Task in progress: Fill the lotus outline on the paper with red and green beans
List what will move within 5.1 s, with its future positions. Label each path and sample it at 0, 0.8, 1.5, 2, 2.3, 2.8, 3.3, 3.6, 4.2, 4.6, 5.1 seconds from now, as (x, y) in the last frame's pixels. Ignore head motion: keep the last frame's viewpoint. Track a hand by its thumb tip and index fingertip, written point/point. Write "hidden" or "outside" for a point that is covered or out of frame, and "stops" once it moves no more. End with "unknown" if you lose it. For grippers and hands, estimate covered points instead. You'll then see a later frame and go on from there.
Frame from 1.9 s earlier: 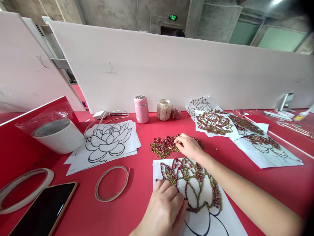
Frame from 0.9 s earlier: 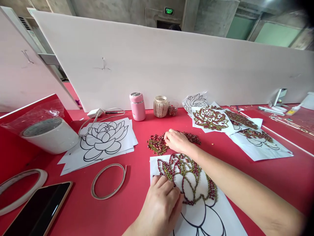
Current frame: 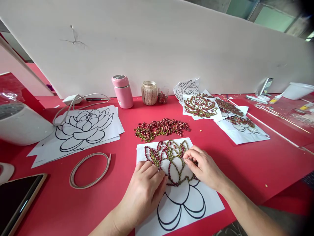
right hand: (187, 159)/(186, 162) (188, 156)/(184, 152) (189, 152)/(185, 146) (185, 158)/(180, 147) (191, 150)/(187, 143) (189, 130)/(186, 127) (177, 122)/(176, 124) (178, 123)/(178, 125) (171, 122)/(169, 122) (164, 125)/(161, 125) (168, 125)/(166, 126)

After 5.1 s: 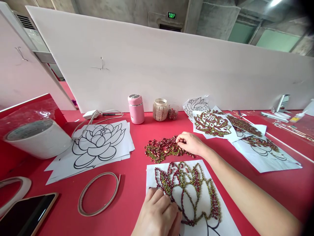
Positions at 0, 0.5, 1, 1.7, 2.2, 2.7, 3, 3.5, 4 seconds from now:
small bean: hidden hidden (182, 139) (198, 171) (198, 183) hidden hidden hidden hidden
left hand: (176, 208)/(176, 219) (175, 209)/(176, 220) (176, 210)/(176, 223) (180, 215)/(182, 223) (180, 213)/(182, 222) (180, 214)/(182, 221) (180, 214)/(183, 221) (179, 213)/(182, 220) (174, 205)/(177, 200)
right hand: (180, 143)/(178, 145) (176, 144)/(176, 148) (183, 138)/(184, 142) (201, 173)/(202, 177) (203, 187)/(201, 190) (202, 181)/(197, 173) (199, 182)/(193, 169) (200, 185)/(194, 172) (213, 169)/(206, 159)

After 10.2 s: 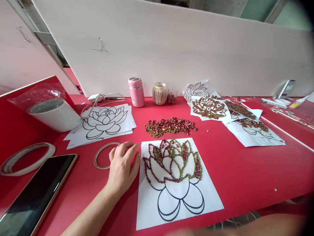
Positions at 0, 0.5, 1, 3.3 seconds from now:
left hand: (138, 154)/(140, 146) (134, 154)/(137, 145) (204, 219)/(197, 199) (188, 196)/(193, 201)

